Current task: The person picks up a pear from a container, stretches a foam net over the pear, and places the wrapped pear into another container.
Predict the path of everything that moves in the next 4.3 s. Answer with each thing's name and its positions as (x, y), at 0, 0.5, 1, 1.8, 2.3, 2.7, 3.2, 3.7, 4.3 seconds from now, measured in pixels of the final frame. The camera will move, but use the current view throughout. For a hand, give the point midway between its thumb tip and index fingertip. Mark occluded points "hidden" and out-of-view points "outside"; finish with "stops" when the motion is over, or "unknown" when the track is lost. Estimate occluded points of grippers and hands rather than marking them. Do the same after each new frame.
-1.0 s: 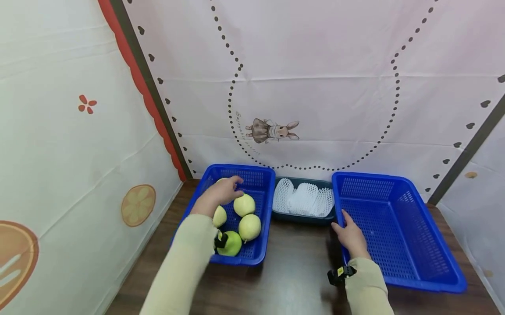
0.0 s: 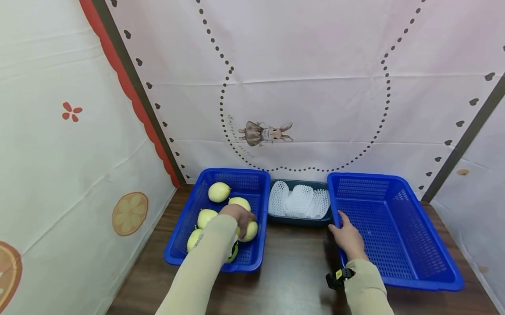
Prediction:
pale yellow pear: (249, 230) (248, 229) (246, 229) (251, 209) (257, 205) (267, 207) (279, 211) (293, 217) (300, 223)
left hand: (240, 228) (242, 227) (244, 225) (245, 203) (249, 198) (257, 199) (269, 204) (283, 209) (290, 216)

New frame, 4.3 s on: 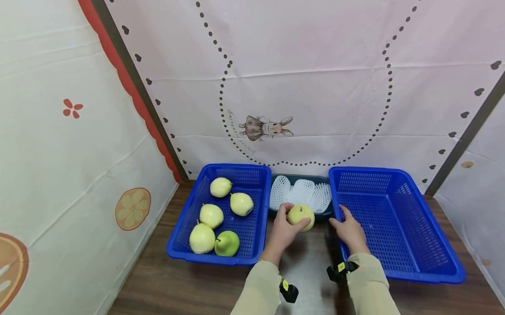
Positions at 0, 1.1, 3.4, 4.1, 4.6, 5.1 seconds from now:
pale yellow pear: (301, 218) (300, 234) stops
white foam net sleeve: (301, 192) (301, 192) (301, 192) (302, 195) (308, 176) (301, 195)
left hand: (291, 210) (291, 227) (256, 216) (257, 217) (261, 210) (272, 208)
right hand: (326, 212) (326, 212) (304, 188) (298, 188) (309, 177) (312, 181)

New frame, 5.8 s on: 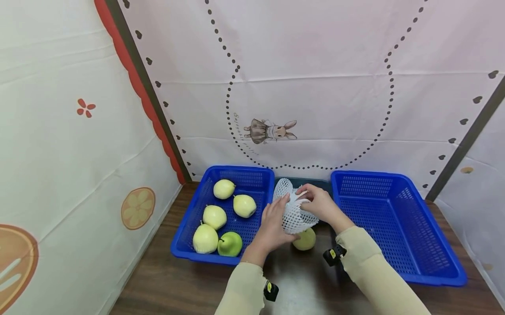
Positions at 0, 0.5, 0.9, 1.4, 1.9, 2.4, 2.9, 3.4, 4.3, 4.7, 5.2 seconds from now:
pale yellow pear: (304, 239) (304, 239) (304, 239) (303, 235) (304, 236) (305, 224) (300, 225) (293, 220) (286, 216) stops
white foam net sleeve: (298, 214) (279, 209) (267, 207) (261, 207) (260, 207) (259, 207) (259, 208) (259, 208) (268, 205) (276, 207) (284, 207)
left hand: (284, 214) (271, 204) (251, 198) (243, 198) unknown
right hand: (289, 199) (296, 190) (295, 213) (293, 232) (294, 235) (296, 222) (296, 219) (288, 213) (282, 214) (284, 207) (285, 208)

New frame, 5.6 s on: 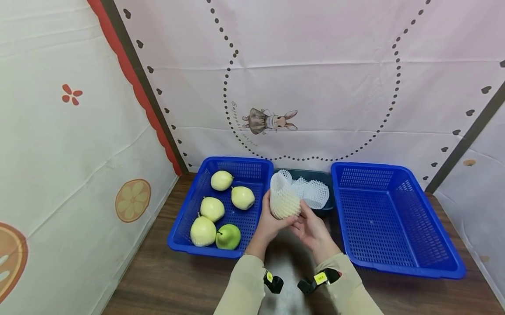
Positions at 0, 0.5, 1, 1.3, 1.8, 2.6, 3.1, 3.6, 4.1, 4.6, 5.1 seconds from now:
pale yellow pear: (285, 204) (285, 203) (286, 200) (286, 199) (285, 199) (291, 196) (316, 178) (363, 175) (354, 186) (351, 187) (351, 190)
white foam net sleeve: (284, 197) (285, 197) (285, 195) (285, 194) (284, 195) (290, 195) (316, 178) (364, 174) (354, 184) (351, 185) (352, 187)
right hand: (286, 201) (288, 203) (288, 202) (289, 200) (293, 194) (282, 192) (308, 175) (354, 173) (345, 185) (343, 188) (361, 190)

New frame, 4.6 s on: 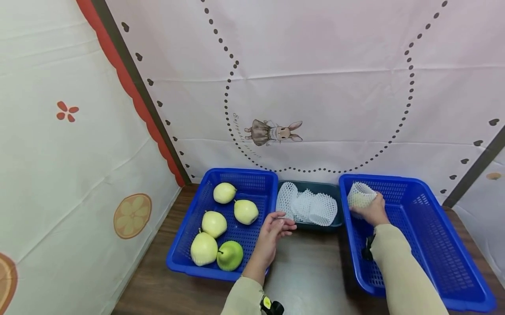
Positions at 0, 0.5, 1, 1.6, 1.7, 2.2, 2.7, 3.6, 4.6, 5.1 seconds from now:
pale yellow pear: (245, 212) (245, 212) (245, 212) (245, 212) (245, 212) (247, 211) (246, 213) (249, 191) (270, 199) (294, 209)
left hand: (274, 215) (275, 216) (278, 218) (235, 190) (229, 196) (228, 207) (232, 207) (237, 186) (260, 194) (284, 205)
right hand: (353, 200) (372, 203) (344, 223) (338, 226) (337, 226) unknown

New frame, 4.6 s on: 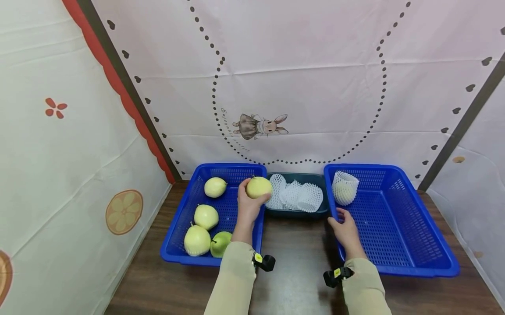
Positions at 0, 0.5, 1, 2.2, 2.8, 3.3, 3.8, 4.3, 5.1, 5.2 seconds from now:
pale yellow pear: (259, 189) (281, 197) (295, 215) (299, 233) stops
white foam net sleeve: (310, 198) (310, 198) (310, 198) (310, 198) (310, 198) (310, 198) (310, 198) (308, 198) (297, 197) (300, 196)
left hand: (250, 186) (273, 194) (286, 212) (290, 231) (289, 222) (253, 205) (253, 209) unknown

